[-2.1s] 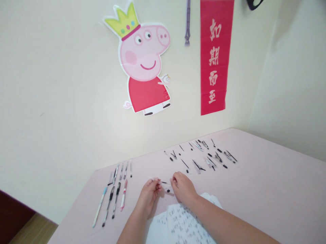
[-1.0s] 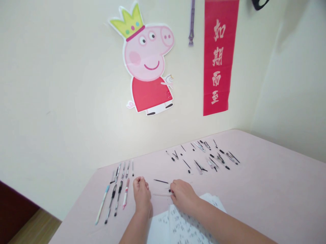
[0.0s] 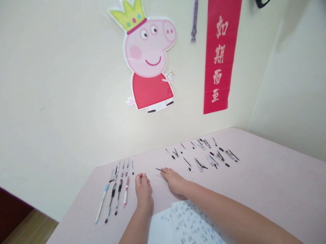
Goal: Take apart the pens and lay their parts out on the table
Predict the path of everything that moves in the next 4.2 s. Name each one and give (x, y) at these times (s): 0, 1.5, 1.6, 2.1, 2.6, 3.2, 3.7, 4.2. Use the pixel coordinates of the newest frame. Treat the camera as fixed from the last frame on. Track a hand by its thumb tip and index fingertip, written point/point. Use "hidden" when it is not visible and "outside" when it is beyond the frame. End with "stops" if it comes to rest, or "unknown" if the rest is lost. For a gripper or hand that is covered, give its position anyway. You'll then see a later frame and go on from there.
black ink refill: (160, 170) (165, 154) stops
clear gel pen: (132, 166) (132, 166) (132, 166) (132, 166) (132, 166) (143, 168) (157, 170) (175, 172)
left hand: (145, 174)/(146, 175) (148, 172)/(149, 174) (149, 173)/(150, 174) (155, 176)/(155, 175) unknown
right hand: (166, 179)/(160, 173) (163, 169)/(159, 167) (163, 173)/(159, 173) (173, 197)/(175, 197) (174, 192)/(173, 195) (174, 191)/(171, 192) (175, 187)/(171, 185) (184, 166)/(182, 167)

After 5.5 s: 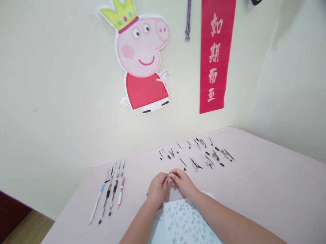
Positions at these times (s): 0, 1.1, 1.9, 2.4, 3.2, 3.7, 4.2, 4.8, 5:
clear gel pen: (167, 178) (158, 177) (157, 177) (161, 174) stops
left hand: (168, 179)/(171, 179) (160, 174)/(162, 177) (150, 169)/(154, 171) (157, 174)/(158, 171) (157, 173)/(157, 172) stops
right hand: (171, 175)/(170, 175) (172, 177)/(170, 176) (170, 178)/(168, 184) (172, 175)/(172, 183) (169, 178)/(171, 180) stops

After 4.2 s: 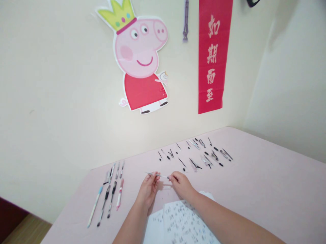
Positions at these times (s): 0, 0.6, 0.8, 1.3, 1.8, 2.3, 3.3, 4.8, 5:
small black pen tip: (169, 178) (169, 178) (169, 178) (169, 178) (169, 177) (170, 177) (168, 181) (168, 185) (168, 185)

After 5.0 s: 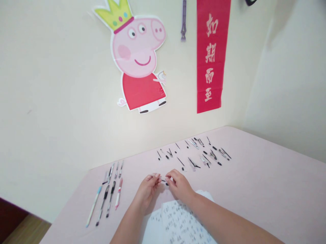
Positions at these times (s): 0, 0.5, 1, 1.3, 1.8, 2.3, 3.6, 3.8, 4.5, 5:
clear gel pen: (157, 178) (156, 187) (158, 187) (156, 188) hidden hidden hidden hidden hidden hidden
black ink refill: (163, 180) (158, 179) (157, 181) (154, 182) (150, 182) hidden hidden hidden (167, 166) (167, 166)
left hand: (159, 175)/(159, 176) (141, 170)/(140, 173) unknown
right hand: (168, 179)/(166, 179) (167, 189)/(163, 188) (167, 191)/(167, 187) (162, 192)/(156, 183) (158, 190)/(149, 184) (165, 186)/(159, 172) (167, 171)/(165, 164) (160, 170)/(157, 165) (154, 170)/(157, 157) (155, 166)/(156, 157)

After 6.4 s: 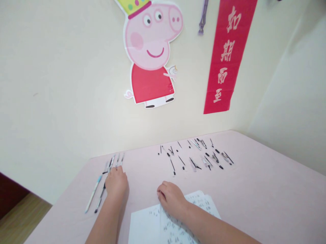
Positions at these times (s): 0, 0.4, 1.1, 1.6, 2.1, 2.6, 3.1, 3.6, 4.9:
pink and white pen: hidden hidden (154, 181) (158, 188) (159, 187) (159, 187) (158, 188) (159, 183) (157, 175)
pink pen grip section: hidden hidden (159, 168) (166, 178) (166, 179) (166, 179) (166, 179) (166, 176) (164, 175)
left hand: (123, 173)/(122, 172) (121, 174)/(121, 174) (158, 172)/(157, 169) (165, 180)/(165, 179) (165, 187)/(161, 186) (164, 186)/(161, 188) (164, 186)/(161, 188) (163, 181)/(162, 185) (158, 176)/(160, 175)
right hand: (160, 192)/(158, 195) (160, 193)/(158, 196) (164, 183)/(162, 184) (169, 173)/(169, 176) (169, 172)/(170, 177) (169, 173)/(171, 178) (169, 173)/(171, 178) (170, 170)/(171, 174) (170, 172)/(170, 181)

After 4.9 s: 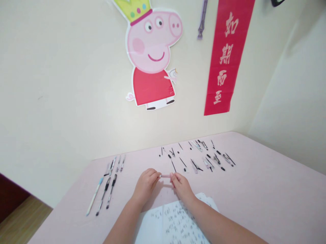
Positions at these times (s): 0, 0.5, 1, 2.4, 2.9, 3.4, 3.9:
pink and white pen: (158, 176) (158, 175) (158, 176) (155, 174) (156, 173) (152, 170) (164, 178)
pink pen grip section: (166, 176) (165, 175) (165, 176) (174, 170) stops
left hand: (160, 178)/(162, 177) (159, 178)/(161, 177) (159, 179)/(160, 178) (155, 176)/(158, 176) (154, 176)/(159, 173) (151, 173)/(155, 172) (164, 179)/(168, 181)
right hand: (171, 173)/(172, 182) (169, 175)/(170, 178) (170, 178)/(169, 178) (177, 170)/(175, 170) unknown

